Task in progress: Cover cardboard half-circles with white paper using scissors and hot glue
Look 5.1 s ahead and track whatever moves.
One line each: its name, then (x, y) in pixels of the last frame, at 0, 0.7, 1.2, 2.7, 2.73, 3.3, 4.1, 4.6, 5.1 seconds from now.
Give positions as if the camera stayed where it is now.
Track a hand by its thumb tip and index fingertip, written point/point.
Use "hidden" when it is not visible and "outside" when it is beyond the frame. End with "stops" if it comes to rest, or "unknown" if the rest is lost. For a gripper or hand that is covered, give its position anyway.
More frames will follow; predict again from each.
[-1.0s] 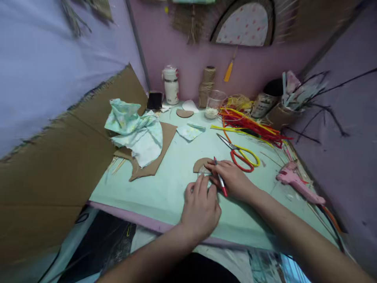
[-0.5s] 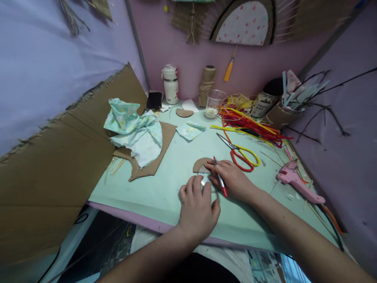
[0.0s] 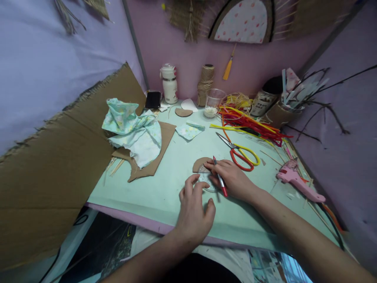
left hand: (206, 201)/(209, 188) (205, 199)/(208, 188) (205, 200)/(208, 188) (195, 183)/(194, 178) (195, 183)/(193, 177) (195, 182)/(192, 175) (196, 183)/(193, 177) (197, 184)/(194, 177) (198, 186)/(196, 178)
right hand: (211, 175)/(204, 166) (211, 176)/(203, 166) (212, 176)/(203, 166) (210, 175)/(204, 169) (210, 175)/(205, 170) (211, 176)/(207, 174) (211, 176)/(206, 173) (211, 175)/(204, 166) (212, 175)/(204, 167)

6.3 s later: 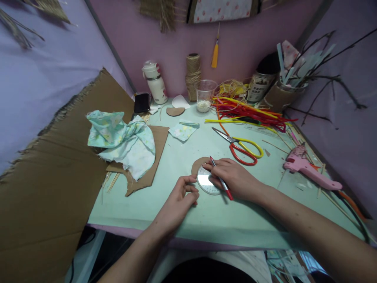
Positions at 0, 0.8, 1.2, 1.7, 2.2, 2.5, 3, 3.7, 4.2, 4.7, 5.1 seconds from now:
red and silver pen: (222, 180) (222, 179) (222, 180) (222, 179) (222, 180) (222, 180) (222, 179) (222, 181) (223, 178) (231, 168) (231, 170)
left hand: (197, 193)/(196, 182) (196, 194)/(196, 182) (198, 193)/(196, 181) (197, 193)/(196, 182) (196, 194)/(196, 182) (197, 194)/(196, 182) (197, 193)/(196, 182) (196, 180)/(198, 162) (192, 180)/(205, 171) stops
right hand: (213, 178)/(203, 170) (212, 177)/(203, 170) (211, 178)/(203, 169) (211, 178)/(202, 169) (211, 178)/(203, 169) (211, 178)/(202, 170) (211, 178)/(202, 171) (210, 183)/(209, 178) (211, 182)/(207, 173) (218, 167)/(223, 168) (218, 174)/(216, 168)

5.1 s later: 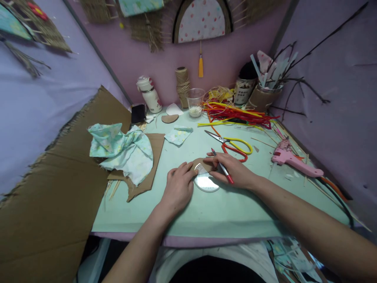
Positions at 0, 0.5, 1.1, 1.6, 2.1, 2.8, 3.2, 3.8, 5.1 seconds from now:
red and silver pen: (223, 167) (219, 178) (217, 181) (216, 185) (227, 187) (208, 192) (218, 191) (215, 191) (214, 191)
left hand: (188, 180)/(199, 172) (185, 182)/(196, 167) (186, 182)/(195, 166) (187, 179)/(192, 166) (202, 186)/(213, 177) (197, 170)/(202, 157) (200, 177)/(201, 161) (199, 178)/(199, 163) (200, 178)/(202, 167)
right hand: (211, 173)/(210, 167) (209, 196)/(204, 174) (203, 195)/(205, 169) (204, 188)/(206, 169) (217, 181)/(219, 185) (198, 194)/(197, 179) (214, 195)/(206, 187) (212, 193)/(202, 182) (212, 193)/(202, 181)

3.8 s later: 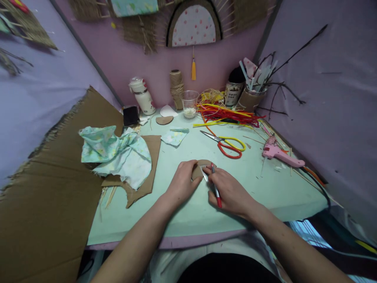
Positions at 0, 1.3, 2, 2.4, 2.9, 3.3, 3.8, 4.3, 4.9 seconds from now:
left hand: (199, 176)/(199, 162) (201, 177)/(201, 165) (200, 180)/(203, 168) (199, 179)/(203, 168) (198, 178)/(203, 168) (199, 178)/(203, 169) (201, 178)/(205, 170) (204, 186)/(211, 175) (204, 185)/(212, 176)
right hand: (213, 190)/(203, 180) (213, 190)/(203, 179) (212, 192)/(206, 184) (217, 193)/(210, 186) (217, 191)/(209, 182) (216, 192)/(211, 185) (216, 192)/(209, 182) (216, 192)/(208, 183) (215, 192)/(210, 186)

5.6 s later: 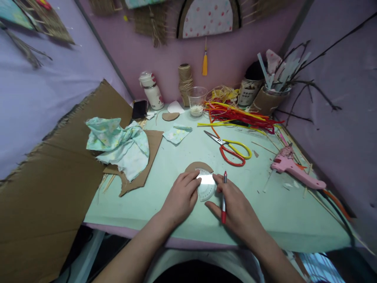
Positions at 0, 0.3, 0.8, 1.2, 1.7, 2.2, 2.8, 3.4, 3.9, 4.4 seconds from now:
right hand: (210, 200)/(214, 193) (211, 198)/(212, 190) (213, 198)/(214, 179) (214, 199)/(213, 184) (215, 198)/(216, 190) (216, 197)/(216, 189) (215, 197)/(214, 188) (212, 198)/(213, 193) (212, 198)/(218, 197) (213, 198)/(218, 197)

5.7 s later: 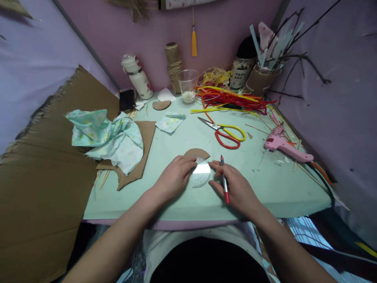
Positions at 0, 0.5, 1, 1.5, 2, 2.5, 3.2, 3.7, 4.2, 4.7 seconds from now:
clear plastic protractor: (201, 173) (201, 172) (195, 157) stops
red and silver pen: (224, 180) (227, 173) (208, 143) (210, 144) (209, 146) (208, 147) (208, 148) (213, 141) (211, 145) (213, 143)
left hand: (193, 169)/(201, 166) (193, 170)/(200, 164) (188, 154)/(194, 150) (186, 154)/(192, 148) (185, 154)/(194, 147) (185, 153)/(194, 146) (185, 153)/(194, 146) (186, 154)/(194, 147) stops
right hand: (213, 181)/(215, 179) (214, 174)/(217, 171) (203, 148)/(201, 143) (203, 145)/(197, 139) (202, 145)/(196, 142) (202, 145)/(195, 142) (204, 147)/(195, 144) (207, 142)/(206, 142) (201, 149)/(205, 146) (202, 145)/(207, 142)

